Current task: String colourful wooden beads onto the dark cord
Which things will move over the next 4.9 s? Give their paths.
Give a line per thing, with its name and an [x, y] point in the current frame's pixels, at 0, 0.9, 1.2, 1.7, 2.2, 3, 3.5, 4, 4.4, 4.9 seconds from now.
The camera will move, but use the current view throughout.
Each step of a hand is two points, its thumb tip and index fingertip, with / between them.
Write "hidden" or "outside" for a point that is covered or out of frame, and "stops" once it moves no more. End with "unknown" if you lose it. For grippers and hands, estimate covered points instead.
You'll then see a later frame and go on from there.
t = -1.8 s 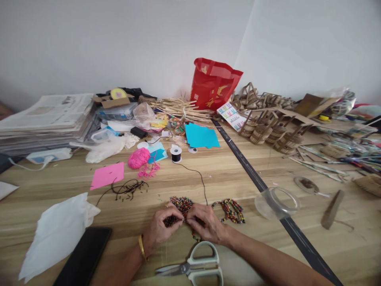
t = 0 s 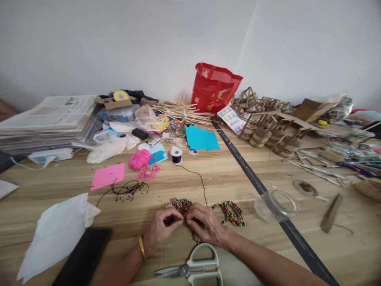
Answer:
cord strung with colourful wooden beads: [195, 239] [195, 239] [195, 239] [193, 230] [194, 237] stops
right hand: [189, 221]/[186, 224] [188, 222]/[187, 225] [186, 228]/[187, 225] [187, 234]/[190, 229] [193, 215]/[190, 217] [189, 217]/[187, 216] [189, 219]/[188, 222] stops

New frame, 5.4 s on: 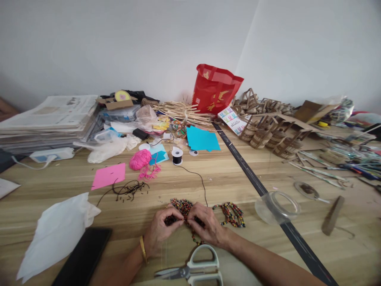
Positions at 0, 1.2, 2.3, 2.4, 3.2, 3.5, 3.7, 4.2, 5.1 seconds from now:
right hand: [190, 221]/[189, 225] [190, 221]/[189, 225] [188, 222]/[188, 225] [188, 222]/[188, 225] [190, 222]/[189, 224] [190, 222]/[189, 224] [190, 223]/[188, 224] [188, 223]/[187, 224] [191, 230]/[196, 228]

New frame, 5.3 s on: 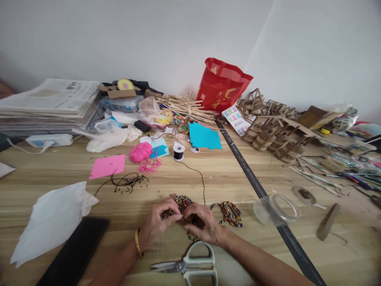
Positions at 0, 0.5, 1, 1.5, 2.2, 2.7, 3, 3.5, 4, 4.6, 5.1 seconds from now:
cord strung with colourful wooden beads: [190, 237] [189, 237] [189, 236] [189, 234] [191, 232] [193, 229] [194, 225] [193, 223] [191, 224] [189, 226] [188, 228]
left hand: [182, 215]/[179, 219] [183, 214]/[179, 219] [177, 215]/[178, 218] [175, 219]/[176, 222] [177, 213]/[179, 217] [180, 209]/[181, 211] [182, 206]/[183, 205] [185, 203]/[186, 203] [182, 204]/[184, 203] [183, 204]/[184, 209] [182, 205]/[185, 205]
right hand: [186, 228]/[185, 220] [187, 218]/[185, 218] [188, 216]/[185, 219] [187, 217]/[182, 214] [189, 215]/[187, 216] [194, 211]/[192, 215] [192, 206]/[190, 210] [192, 205]/[189, 208] [193, 203]/[189, 205] [187, 207]/[185, 206] [189, 205]/[187, 208]

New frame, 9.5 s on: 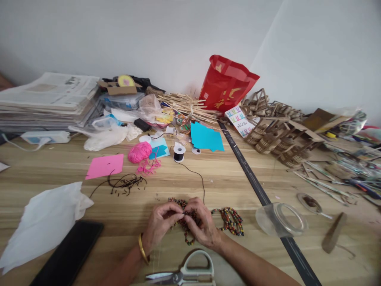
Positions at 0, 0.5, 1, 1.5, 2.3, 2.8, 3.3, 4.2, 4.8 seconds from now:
left hand: [183, 215]/[182, 217] [183, 213]/[181, 218] [182, 212]/[181, 216] [179, 208]/[179, 213] [178, 215]/[179, 218] [179, 216]/[179, 219] [183, 221]/[185, 223] [181, 214]/[184, 219] [177, 209]/[180, 208]
right hand: [187, 218]/[184, 214] [188, 221]/[189, 226] [184, 216]/[184, 218] [187, 212]/[185, 215] [190, 207]/[188, 212] stops

